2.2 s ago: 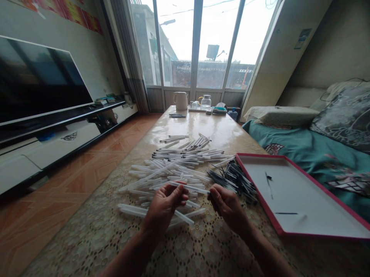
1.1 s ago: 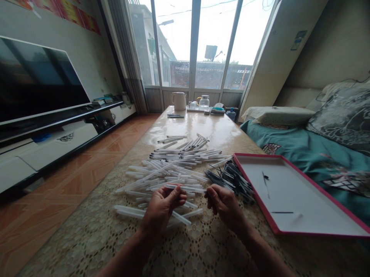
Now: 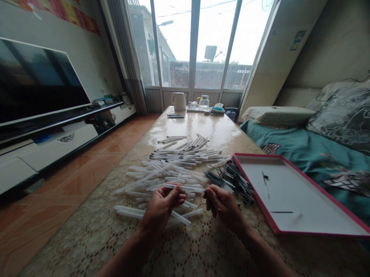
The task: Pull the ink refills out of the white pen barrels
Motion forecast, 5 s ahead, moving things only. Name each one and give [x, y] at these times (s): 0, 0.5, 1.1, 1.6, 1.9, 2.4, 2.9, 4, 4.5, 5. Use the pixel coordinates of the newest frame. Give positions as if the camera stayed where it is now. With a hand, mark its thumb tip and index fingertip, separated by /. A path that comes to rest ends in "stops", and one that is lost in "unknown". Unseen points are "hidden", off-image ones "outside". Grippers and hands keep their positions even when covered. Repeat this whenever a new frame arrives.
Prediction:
white pen barrel: [185, 189] [184, 187] [181, 186] [159, 180] [159, 183] hidden hidden hidden hidden hidden
white pen barrel: hidden hidden hidden hidden hidden hidden [215, 158] [196, 212] [191, 222] [206, 194]
ink refill with black tip: hidden hidden [205, 190] [239, 177] [237, 173] hidden hidden hidden hidden hidden
left hand: [183, 187]/[181, 187] [182, 185]/[179, 186] [178, 184]/[176, 186] [161, 178]/[157, 177] [157, 176]/[146, 165] [173, 184]/[172, 175] [170, 184]/[170, 176] [196, 215]/[189, 216] [190, 225]/[180, 228] [174, 205]/[176, 198]
right hand: [206, 189]/[205, 200] [206, 191]/[205, 196] [209, 186]/[212, 193] [237, 173]/[244, 168] [234, 176]/[237, 170] [224, 166]/[222, 166] [220, 163]/[218, 165] [201, 215]/[206, 225] [194, 226]/[203, 237] [208, 198]/[210, 203]

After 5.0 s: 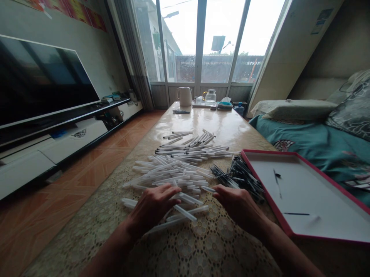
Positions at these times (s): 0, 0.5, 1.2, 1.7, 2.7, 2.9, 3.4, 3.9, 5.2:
white pen barrel: [213, 191] [197, 202] [184, 194] [184, 192] [185, 192] [185, 191] [185, 191] [182, 188] [180, 193]
ink refill with black tip: hidden hidden hidden hidden hidden hidden hidden [204, 193] [245, 171]
left hand: [179, 200]/[181, 193] [195, 210]/[196, 196] [181, 194]/[183, 191] [182, 191]/[183, 190] [182, 190]/[184, 189] [183, 191]/[184, 189] [182, 190]/[184, 189] [180, 188]/[181, 187] [176, 193]/[176, 183]
right hand: [215, 195]/[216, 200] [199, 208]/[204, 217] [207, 200]/[210, 213] [208, 197]/[209, 212] [206, 198]/[206, 199] [208, 196]/[210, 210] [205, 198]/[206, 202] [207, 195]/[208, 201] [241, 176]/[244, 169]

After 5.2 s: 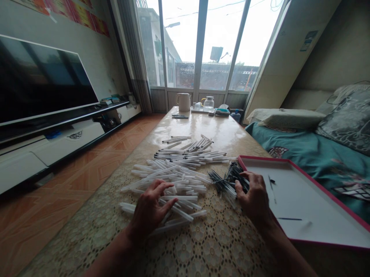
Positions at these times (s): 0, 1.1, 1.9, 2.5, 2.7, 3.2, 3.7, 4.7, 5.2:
white pen barrel: hidden hidden hidden hidden hidden [210, 157] [200, 198] [213, 197] [199, 207]
white pen barrel: [179, 212] [169, 216] [166, 222] hidden hidden hidden hidden hidden hidden
white pen barrel: [189, 216] [180, 222] [173, 225] hidden hidden hidden hidden hidden hidden
left hand: [175, 198]/[175, 187] [171, 194]/[175, 190] [164, 189]/[168, 186] [176, 198]/[181, 200] [175, 197]/[179, 199] [174, 197]/[179, 198] [183, 205]/[186, 202] [173, 198]/[166, 206] [183, 212]/[185, 197]
right hand: [238, 181]/[241, 174] [189, 218]/[187, 220] [182, 223]/[181, 221] [197, 184]/[197, 187] [199, 162]/[193, 159] [203, 161]/[199, 159] [216, 193]/[214, 193] [216, 199]/[220, 209] [203, 213]/[204, 220]

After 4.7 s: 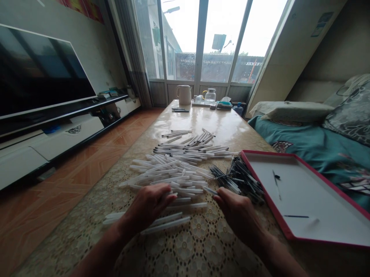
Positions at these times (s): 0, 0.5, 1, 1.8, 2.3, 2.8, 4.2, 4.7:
white pen barrel: [215, 193] [200, 204] [189, 194] [183, 193] stops
left hand: [172, 195]/[165, 202] [183, 209]/[185, 193] [181, 194]/[180, 193] [178, 191]/[180, 189] [180, 192]/[181, 190] stops
right hand: [218, 196]/[222, 205] [204, 210]/[205, 217] [211, 202]/[209, 212] [204, 204]/[204, 206] [208, 199]/[207, 209] [207, 200]/[207, 212] [206, 198]/[203, 207] [203, 201]/[204, 202]

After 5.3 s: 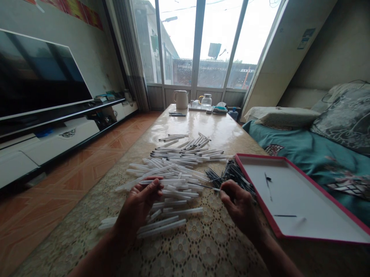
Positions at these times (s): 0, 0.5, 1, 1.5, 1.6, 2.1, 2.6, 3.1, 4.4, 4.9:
white pen barrel: [162, 182] [173, 194] hidden hidden hidden hidden hidden hidden hidden hidden
white pen barrel: hidden hidden hidden hidden hidden [218, 159] [230, 173] [196, 195] [207, 187] [188, 205]
ink refill with black tip: [206, 187] [242, 178] [229, 181] hidden hidden hidden hidden hidden hidden hidden
left hand: [161, 183]/[162, 179] [171, 196]/[171, 193] [181, 208]/[183, 204] [174, 198]/[176, 198] [172, 197]/[174, 197] [170, 195]/[173, 197] [171, 195]/[173, 197] [178, 201]/[181, 187] [163, 185]/[166, 179] [188, 209]/[187, 192]
right hand: [220, 193]/[221, 197] [242, 179]/[245, 177] [233, 183]/[233, 179] [209, 173]/[208, 173] [211, 162]/[207, 161] [211, 164]/[209, 162] [228, 175]/[228, 172] [200, 199]/[198, 202] [209, 190]/[212, 199] [191, 210]/[193, 217]

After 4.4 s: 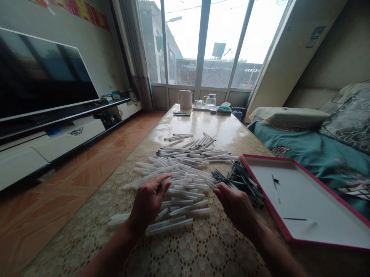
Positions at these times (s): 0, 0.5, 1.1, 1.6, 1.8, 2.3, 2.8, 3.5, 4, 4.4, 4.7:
white pen barrel: [214, 187] [195, 204] [186, 190] stops
left hand: [170, 183]/[172, 177] [196, 208]/[194, 191] [180, 189]/[180, 188] [181, 191]/[181, 190] [180, 190]/[179, 189] [180, 190]/[179, 189] [181, 190]/[180, 190] [181, 191]/[180, 189] [181, 190]/[179, 189] [178, 187]/[177, 187] [181, 190]/[180, 188]
right hand: [216, 190]/[219, 199] [198, 209]/[200, 216] [212, 194]/[209, 208] [209, 193]/[208, 205] [207, 196]/[207, 204] [207, 196]/[207, 197] [209, 194]/[208, 207] [210, 193]/[207, 206] [207, 196]/[206, 203] [209, 193]/[209, 199] [208, 192]/[211, 199]

